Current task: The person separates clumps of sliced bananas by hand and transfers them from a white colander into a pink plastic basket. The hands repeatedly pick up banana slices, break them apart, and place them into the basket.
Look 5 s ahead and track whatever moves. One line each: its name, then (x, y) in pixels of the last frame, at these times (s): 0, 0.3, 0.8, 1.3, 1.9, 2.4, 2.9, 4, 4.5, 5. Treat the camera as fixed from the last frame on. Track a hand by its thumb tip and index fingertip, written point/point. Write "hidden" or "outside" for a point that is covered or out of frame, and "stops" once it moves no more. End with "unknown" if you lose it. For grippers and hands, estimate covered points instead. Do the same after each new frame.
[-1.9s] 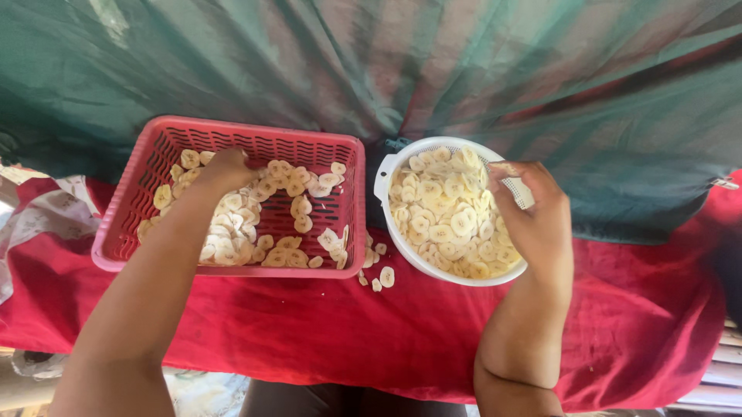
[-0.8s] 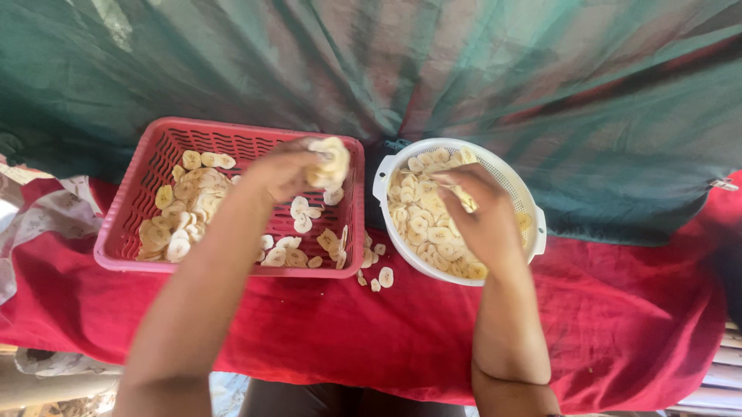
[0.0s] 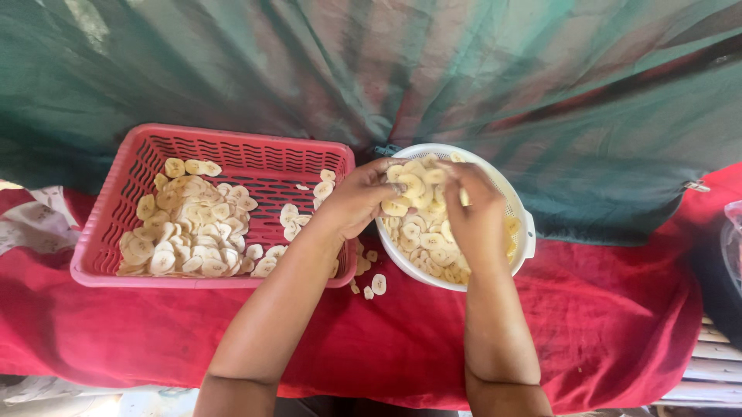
clump of banana slices: (412, 185) (411, 182) (418, 181) (416, 182) (415, 189) (416, 188) (410, 186) (412, 197) (422, 207) (420, 205)
left hand: (402, 187)/(414, 167) (394, 178)/(410, 160) (422, 198)/(427, 169) (405, 181)/(414, 163) (402, 176)/(418, 164) (419, 186)/(422, 169) (412, 181)/(410, 167) (420, 185)/(423, 180) (426, 205)/(436, 187) (419, 201)/(433, 185)
right hand: (449, 181)/(441, 162) (438, 187)/(437, 171) (434, 185)/(436, 172) (445, 184)/(441, 169) (427, 190)/(427, 175) (437, 183)/(441, 165) (433, 195)/(439, 175) (449, 189)/(445, 178) (439, 194)/(445, 180) (482, 180)/(482, 180)

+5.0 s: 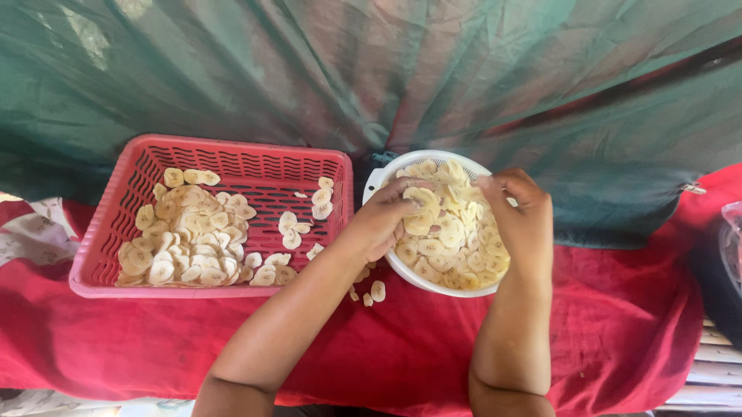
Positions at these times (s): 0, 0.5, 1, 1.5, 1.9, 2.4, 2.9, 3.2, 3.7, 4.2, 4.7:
left hand: (418, 204)/(432, 188) (413, 201)/(423, 189) (403, 186)/(420, 180) (401, 182)/(422, 179) (414, 201)/(426, 184) (401, 189)/(419, 177) (413, 193)/(426, 179) (420, 195)/(430, 180) (411, 194)/(421, 184) (421, 210)/(430, 191) (437, 214)/(440, 202)
right hand: (481, 184)/(481, 183) (427, 205)/(432, 185) (420, 206)/(419, 187) (456, 189)/(458, 180) (473, 202)/(463, 186) (470, 195)/(476, 186) (426, 202)/(429, 187) (440, 194)/(442, 184) (480, 188)/(475, 170) (439, 202)/(449, 191) (445, 201)/(453, 193)

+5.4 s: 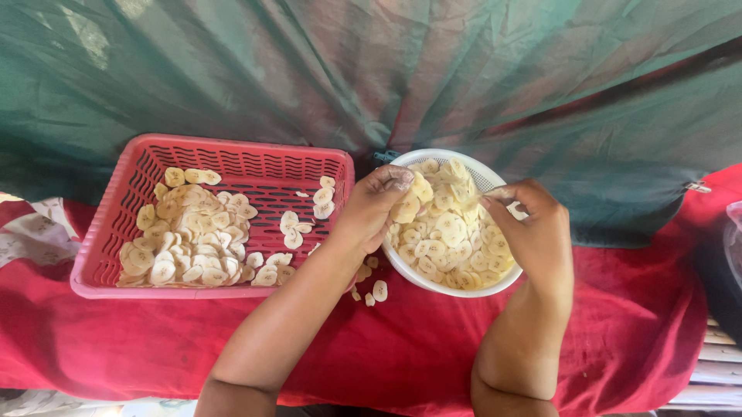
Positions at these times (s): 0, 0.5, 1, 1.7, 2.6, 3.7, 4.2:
clump of banana slices: (410, 197) (415, 204) (408, 194) (422, 199) (425, 199) (430, 207) (437, 208)
left hand: (408, 180)/(413, 177) (417, 191)/(421, 186) (412, 180)/(413, 175) (412, 206)/(424, 159) (420, 198)/(416, 153) (418, 203)/(411, 146) (429, 217)/(440, 187)
right hand: (487, 202)/(491, 191) (435, 205)/(436, 178) (490, 201)/(488, 184) (453, 206)/(457, 186) (449, 195)/(462, 179) (466, 189)/(464, 181) (458, 194)/(461, 186)

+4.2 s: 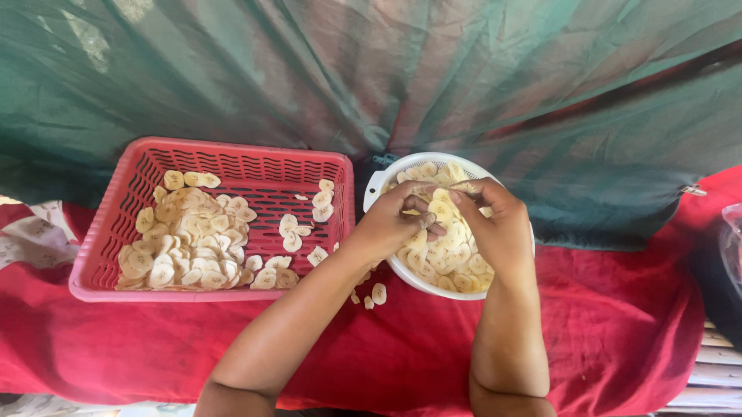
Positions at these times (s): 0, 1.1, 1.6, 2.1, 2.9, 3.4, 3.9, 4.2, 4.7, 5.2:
clump of banana slices: (434, 211) (414, 210) (412, 199) (415, 194) hidden hidden hidden hidden hidden hidden
left hand: (426, 219)/(436, 189) (404, 198)/(409, 160) (394, 196)/(398, 152) (400, 194)/(392, 141) (329, 141)/(323, 108) (232, 243)/(211, 197) (189, 185)/(191, 176) (184, 184)/(191, 177) (195, 200)/(183, 179) (202, 209)/(192, 185)
right hand: (455, 197)/(457, 189) (468, 200)/(473, 191) (427, 213)/(426, 198) (479, 200)/(490, 190) (459, 195)/(464, 175) (465, 191)/(468, 182) (467, 189)/(472, 180) (466, 190)/(469, 179) (463, 192)/(465, 180) (460, 193)/(462, 181)

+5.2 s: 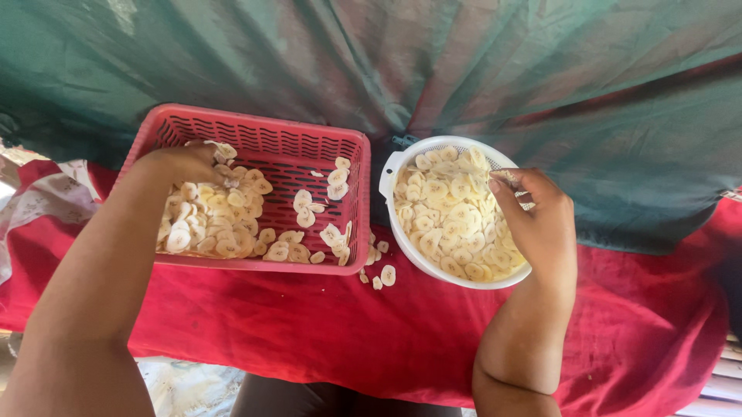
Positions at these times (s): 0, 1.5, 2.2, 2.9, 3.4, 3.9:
clump of banana slices: (212, 181) (313, 141) (444, 177) (442, 164) (439, 150) (460, 155)
left hand: (230, 184)/(220, 160) (313, 141)/(316, 128) (445, 177)/(450, 161) (428, 163)/(442, 150) (424, 159)/(438, 137) (436, 162)/(458, 150)
right hand: (494, 183)/(497, 171) (434, 190)/(438, 167) (484, 181)/(491, 159) (452, 207)/(459, 179) (450, 205)/(458, 185) (454, 187)/(470, 160)

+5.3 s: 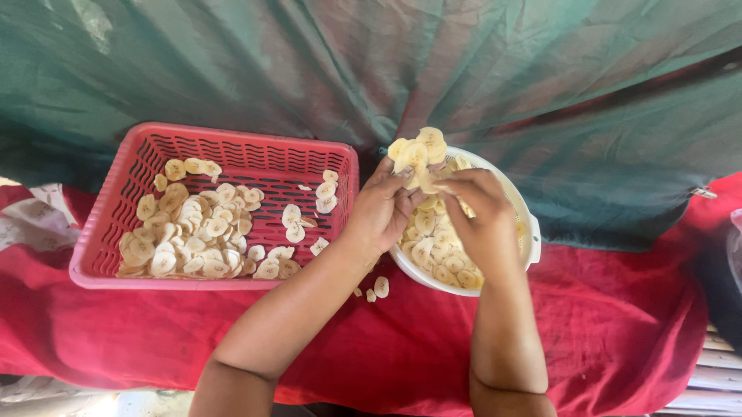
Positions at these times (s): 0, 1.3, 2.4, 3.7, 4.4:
clump of banana slices: (419, 155) (424, 162) (431, 171) (433, 165) (417, 152)
left hand: (407, 170)/(414, 148) (412, 169)/(418, 150) (416, 175)/(433, 157) (413, 174)/(425, 156) (400, 165)/(408, 141)
right hand: (442, 194)/(440, 182) (476, 187)/(481, 180) (432, 194)/(435, 168) (439, 184)/(444, 169) (478, 183)/(485, 173)

